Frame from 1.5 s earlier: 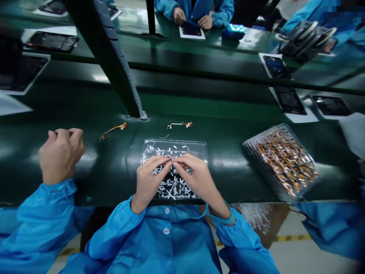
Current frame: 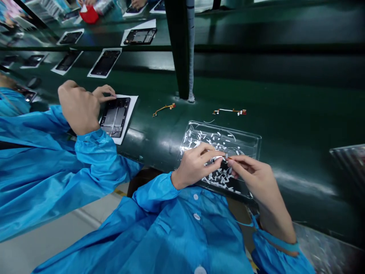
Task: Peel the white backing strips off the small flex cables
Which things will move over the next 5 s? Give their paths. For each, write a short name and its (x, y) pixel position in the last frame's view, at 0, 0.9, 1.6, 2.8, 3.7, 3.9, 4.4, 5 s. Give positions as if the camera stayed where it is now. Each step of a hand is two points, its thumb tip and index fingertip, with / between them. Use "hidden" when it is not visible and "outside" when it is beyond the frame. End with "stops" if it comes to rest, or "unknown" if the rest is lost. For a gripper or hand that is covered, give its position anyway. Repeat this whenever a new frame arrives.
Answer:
orange flex cable: (224, 157) (230, 159) (229, 159) (223, 154) (226, 149) (227, 147) (226, 154) (222, 157)
left hand: (220, 158)/(223, 153) (226, 160)/(224, 159) (228, 161)/(229, 156) (219, 154)/(223, 153) unknown
right hand: (229, 162)/(227, 162) (230, 165)/(224, 161) (234, 162)/(229, 161) (229, 161)/(222, 158) (237, 161)/(234, 161) (235, 158)/(232, 160) (234, 166)/(231, 165) (230, 168)/(227, 168)

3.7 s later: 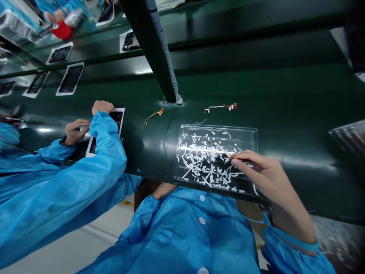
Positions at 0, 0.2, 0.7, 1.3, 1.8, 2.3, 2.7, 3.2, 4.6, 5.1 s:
orange flex cable: (221, 151) (222, 150) (222, 156) (219, 160) (213, 150) (217, 157) (257, 154) (225, 157) (219, 152) (217, 151)
right hand: (235, 164)/(231, 163) (232, 162)/(229, 162) (232, 170)/(229, 168) (228, 172)/(226, 171) (221, 163)/(214, 158) (220, 163)/(212, 161) (264, 166)/(263, 148) (225, 159)/(219, 133) (221, 153)/(221, 154) (218, 153)/(216, 152)

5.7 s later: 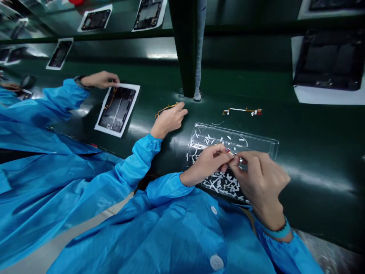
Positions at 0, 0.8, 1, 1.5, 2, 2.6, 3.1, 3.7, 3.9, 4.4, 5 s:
orange flex cable: (232, 155) (232, 148) (233, 148) (231, 146) (183, 132) (172, 124) stops
orange flex cable: (242, 110) (242, 110) (242, 110) (242, 110) (242, 110) (234, 109) (238, 124) (249, 152) (259, 155) (256, 153) (240, 150)
right hand: (239, 160)/(236, 157) (237, 159)/(235, 151) (240, 159)/(237, 153) (251, 161)/(252, 160) (177, 129)/(182, 131) (222, 113)/(224, 109) (236, 124)/(241, 122) (256, 160)/(251, 157) (264, 163)/(258, 158) (265, 160)/(258, 157) (246, 155)/(241, 151)

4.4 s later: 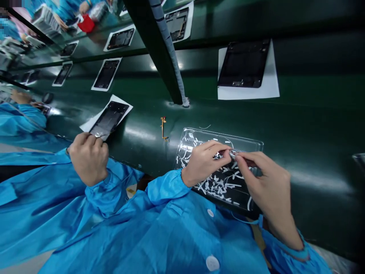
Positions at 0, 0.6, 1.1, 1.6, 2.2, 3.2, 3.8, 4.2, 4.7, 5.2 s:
orange flex cable: (234, 154) (220, 151) (219, 151) (216, 150) (216, 153) (216, 151) (215, 150) (214, 151) (214, 155) (211, 155)
left hand: (230, 153)/(234, 152) (216, 150)/(221, 149) (213, 150)/(214, 147) (211, 149)/(212, 149) (205, 149)/(209, 146) (212, 153)/(213, 150) (212, 153)/(213, 149) (211, 153)/(212, 151) (210, 155)/(210, 155) (203, 150)/(206, 147)
right hand: (238, 160)/(234, 157) (222, 155)/(218, 152) (222, 155)/(220, 152) (217, 157)/(215, 154) (220, 157)/(218, 156) (217, 157)/(214, 154) (216, 157)/(211, 153) (214, 157)/(210, 154) (215, 160)/(212, 159) (215, 160)/(212, 158)

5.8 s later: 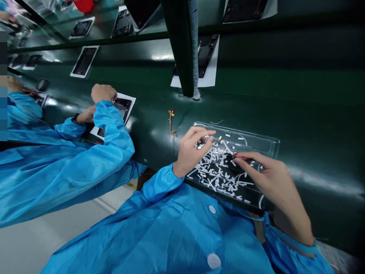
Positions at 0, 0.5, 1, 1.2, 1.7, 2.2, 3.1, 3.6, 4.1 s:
orange flex cable: (230, 153) (230, 155) (240, 163) (245, 166) (237, 158) (239, 159) (238, 149) (237, 153) (222, 155)
left hand: (215, 139)/(217, 136) (227, 155)/(227, 154) (215, 149)/(219, 149) (241, 170)/(243, 166) (234, 162)/(236, 157) (243, 162)/(238, 163) (238, 155)/(243, 158) (235, 158)/(239, 159) (213, 159)/(216, 160)

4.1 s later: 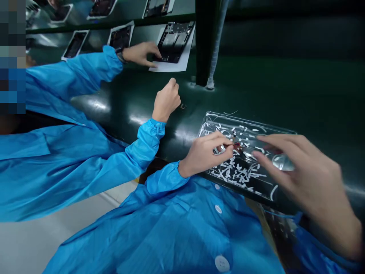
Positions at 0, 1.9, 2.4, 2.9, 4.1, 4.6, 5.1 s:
orange flex cable: (236, 145) (178, 101) stops
clear plastic tray: (244, 154) (234, 154) (298, 215) outside (338, 259) (309, 195) (278, 128)
left hand: (232, 146)/(233, 148) (197, 149)/(200, 143) (254, 208)/(264, 209) (238, 206)/(239, 209) (240, 186)/(242, 182) unknown
right hand: (258, 157)/(256, 149) (282, 174)/(284, 175) unknown

